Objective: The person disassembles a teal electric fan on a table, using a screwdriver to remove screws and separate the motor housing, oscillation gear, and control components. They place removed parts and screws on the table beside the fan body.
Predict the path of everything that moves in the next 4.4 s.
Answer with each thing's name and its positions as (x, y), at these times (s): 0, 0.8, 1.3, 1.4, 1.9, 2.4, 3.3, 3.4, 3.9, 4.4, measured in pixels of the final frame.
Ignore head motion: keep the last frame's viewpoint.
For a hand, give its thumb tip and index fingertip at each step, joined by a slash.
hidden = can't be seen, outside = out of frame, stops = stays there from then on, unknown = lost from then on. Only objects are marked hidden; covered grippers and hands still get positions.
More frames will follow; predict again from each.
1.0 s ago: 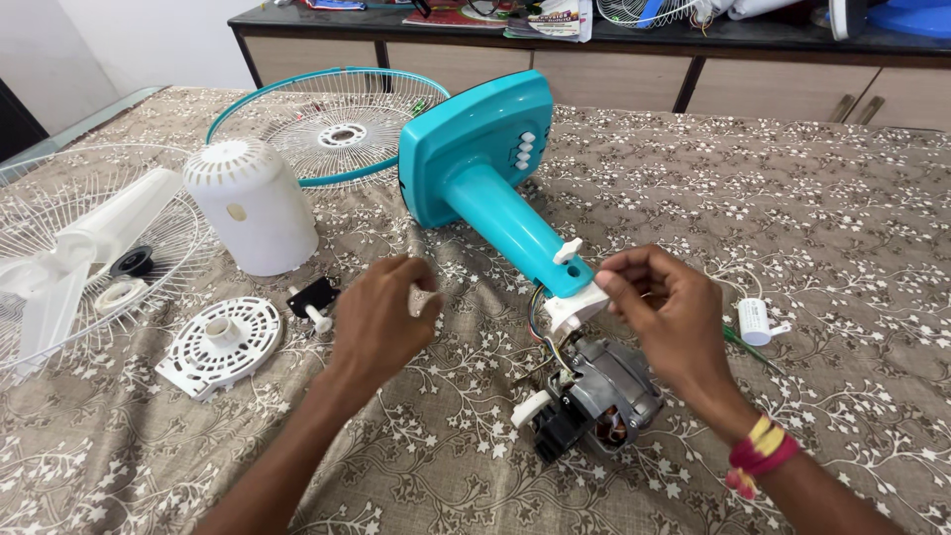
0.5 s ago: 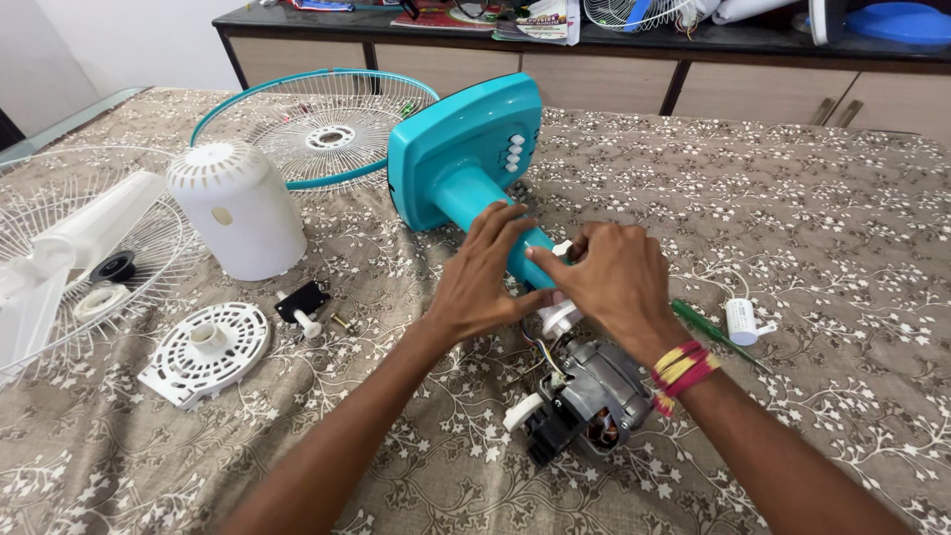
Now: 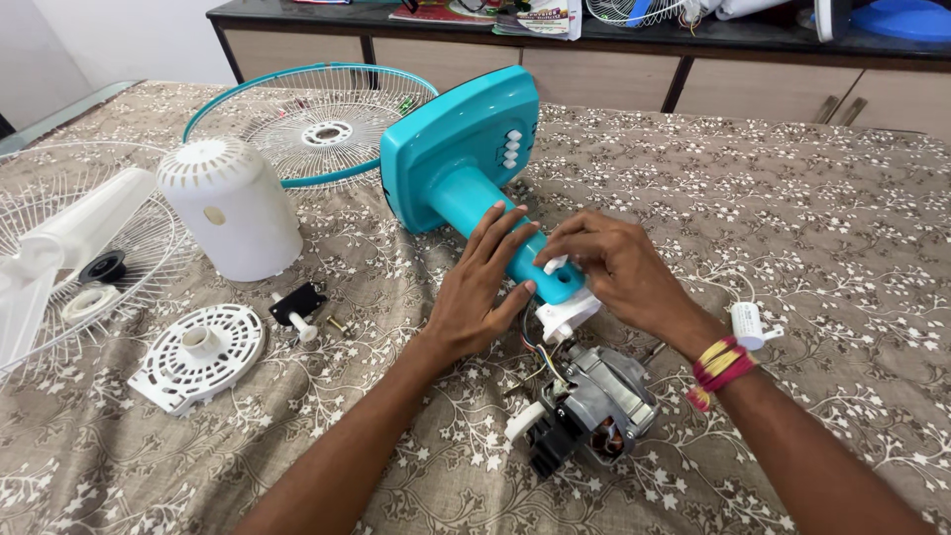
left hand: (532, 286)/(534, 225) (533, 285)/(532, 223) (530, 284)/(531, 221) (530, 284)/(530, 222) (532, 285)/(531, 221) (530, 285)/(531, 224) (515, 280)/(533, 256) (516, 278)/(532, 257) (531, 289)/(549, 264) (519, 287)/(534, 262)
right hand: (583, 266)/(540, 258) (582, 259)/(546, 269) (558, 263)/(550, 250) (575, 271)/(543, 276) (542, 279)/(558, 222) (573, 247)/(576, 224) (575, 261)/(565, 233) (575, 255)/(569, 232) (542, 258)/(551, 252) (572, 254)/(543, 244)

